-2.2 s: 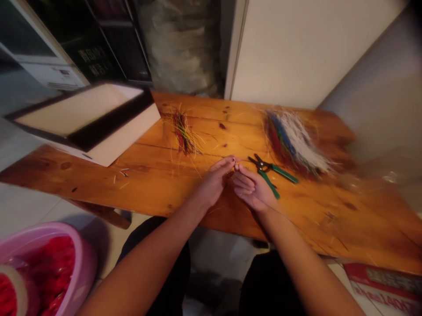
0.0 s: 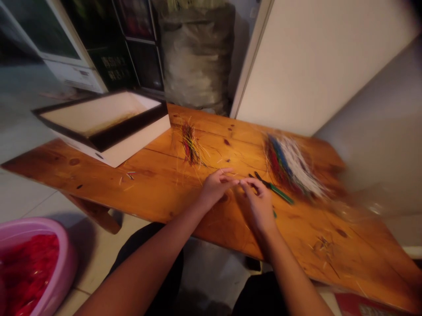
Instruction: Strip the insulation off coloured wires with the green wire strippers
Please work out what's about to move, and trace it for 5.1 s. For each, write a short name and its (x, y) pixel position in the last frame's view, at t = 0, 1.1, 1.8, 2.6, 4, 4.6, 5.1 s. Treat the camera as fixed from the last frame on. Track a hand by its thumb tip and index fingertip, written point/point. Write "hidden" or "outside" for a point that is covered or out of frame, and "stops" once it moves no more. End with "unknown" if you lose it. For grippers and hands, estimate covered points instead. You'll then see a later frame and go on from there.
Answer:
thin copper wire: (239, 180) (239, 182) (239, 183) (237, 177) (181, 159) outside (94, 82)
left hand: (239, 181)/(235, 171) (239, 181)/(236, 173) (242, 185)/(239, 176) (233, 173)/(233, 175) (179, 156)/(178, 155) outside (98, 75)/(93, 74)
right hand: (243, 183)/(241, 183) (243, 183)/(241, 183) (244, 183)/(241, 184) (246, 182)/(244, 183) (282, 180)/(281, 181) (241, 204)/(242, 202) (240, 201)/(238, 201)

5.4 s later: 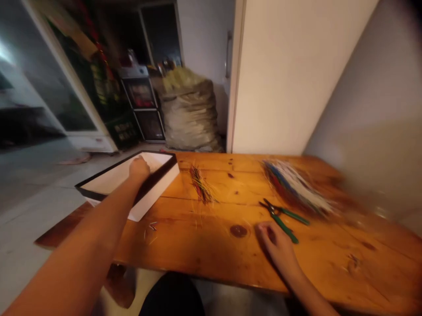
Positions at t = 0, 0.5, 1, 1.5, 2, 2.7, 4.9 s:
green wire strippers: (275, 212) (275, 212) (275, 212) (275, 212) (275, 212) (277, 214) (263, 206)
left hand: (149, 162)/(147, 159) (243, 224)/(239, 206) (234, 233)/(222, 219) (231, 229)/(232, 226) (234, 228)/(234, 228) (234, 233)/(234, 235) (233, 225)/(230, 225)
right hand: (260, 228)/(258, 231) (269, 224)/(267, 224) (270, 224)/(267, 223) (273, 221)/(271, 221) (284, 221)/(283, 218) (275, 220)/(284, 212) (270, 213)/(259, 213)

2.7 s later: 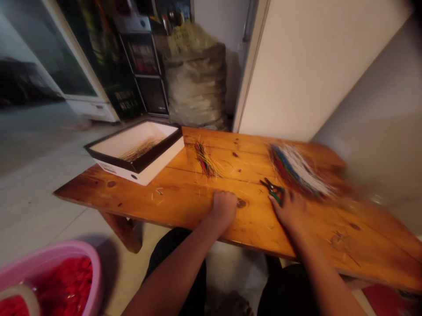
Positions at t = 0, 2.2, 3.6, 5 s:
green wire strippers: (274, 190) (264, 181) (262, 175) (245, 179)
left hand: (232, 203)/(232, 205) (232, 197)/(229, 197) (233, 182)/(235, 183) (231, 167)/(231, 173)
right hand: (271, 195)/(280, 190) (270, 187)/(258, 188) (267, 178)/(253, 182) (251, 179)/(241, 189)

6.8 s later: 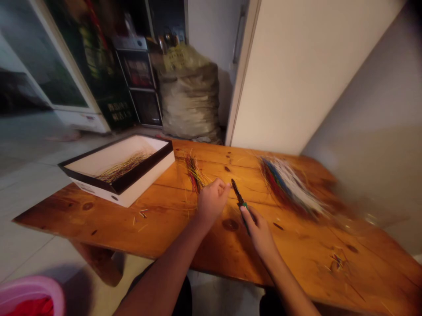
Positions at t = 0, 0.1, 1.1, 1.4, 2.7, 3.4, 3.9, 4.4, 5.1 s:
green wire strippers: (241, 204) (241, 204) (295, 198) (259, 197) (229, 206) stops
thin yellow wire: (227, 185) (225, 182) (206, 183) (205, 183) (212, 194) hidden hidden hidden hidden
left hand: (228, 184)/(224, 193) (227, 181)/(222, 193) (199, 180)/(194, 187) (196, 179)/(190, 188) (213, 188)/(212, 199) (195, 187)/(200, 184) (200, 213)/(201, 217) (204, 210)/(204, 218) (200, 204)/(202, 200)
right hand: (242, 207)/(237, 212) (241, 207)/(236, 213) (292, 196)/(276, 205) (254, 199)/(259, 198) (282, 198)/(277, 196) (246, 195)/(246, 193) (237, 195)/(237, 191) (234, 195)/(234, 192) (237, 192)/(235, 189)

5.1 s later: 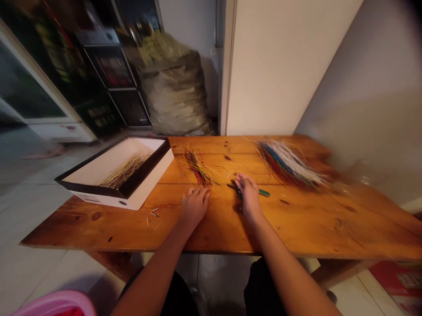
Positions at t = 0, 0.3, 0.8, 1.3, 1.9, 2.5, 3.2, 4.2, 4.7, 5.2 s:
green wire strippers: (238, 189) (238, 189) (238, 189) (238, 189) (238, 189) (238, 189) (241, 190) (250, 184) (226, 202) (227, 201)
thin yellow wire: hidden hidden hidden (206, 193) (191, 191) (212, 190) (188, 197) (188, 195) (191, 198) (192, 206)
left hand: (208, 194)/(209, 191) (214, 194)/(215, 195) (216, 194)/(219, 197) (208, 193)/(206, 189) (199, 193)/(193, 190) (209, 190)/(209, 188) (207, 190)/(204, 187) (206, 185)/(204, 182) (211, 184)/(209, 184) (216, 186)/(214, 186)
right hand: (242, 177)/(239, 175) (249, 176)/(247, 168) (246, 178)/(242, 167) (237, 180)/(227, 173) (222, 188)/(218, 188) (225, 188)/(221, 186) (239, 196)/(249, 186) (244, 188)/(242, 192) (224, 208)/(223, 211) (226, 207)/(224, 211)

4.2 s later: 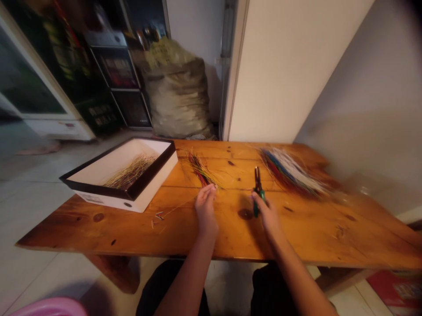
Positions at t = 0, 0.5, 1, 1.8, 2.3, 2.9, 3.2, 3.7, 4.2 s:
green wire strippers: (258, 189) (237, 206) (240, 204) (240, 207) (241, 204) (245, 202) (236, 206) (236, 205) (242, 208)
thin yellow wire: (196, 198) (199, 201) (201, 209) (222, 187) (226, 184) (219, 188) (223, 188) (223, 188) (227, 190)
left hand: (215, 188)/(212, 186) (220, 188)/(217, 188) (224, 189)/(222, 190) (215, 183)/(222, 186) (225, 189)/(229, 198) (221, 186)/(216, 197) (224, 187)/(220, 198) (225, 186)/(221, 196) (229, 190)/(226, 199)
right hand: (252, 193)/(249, 196) (233, 212)/(231, 216) (235, 211)/(232, 216) (234, 210)/(237, 224) (234, 210)/(236, 223) (239, 208)/(235, 215) (230, 211)/(228, 221) (229, 211)/(229, 224) (235, 211)/(239, 227)

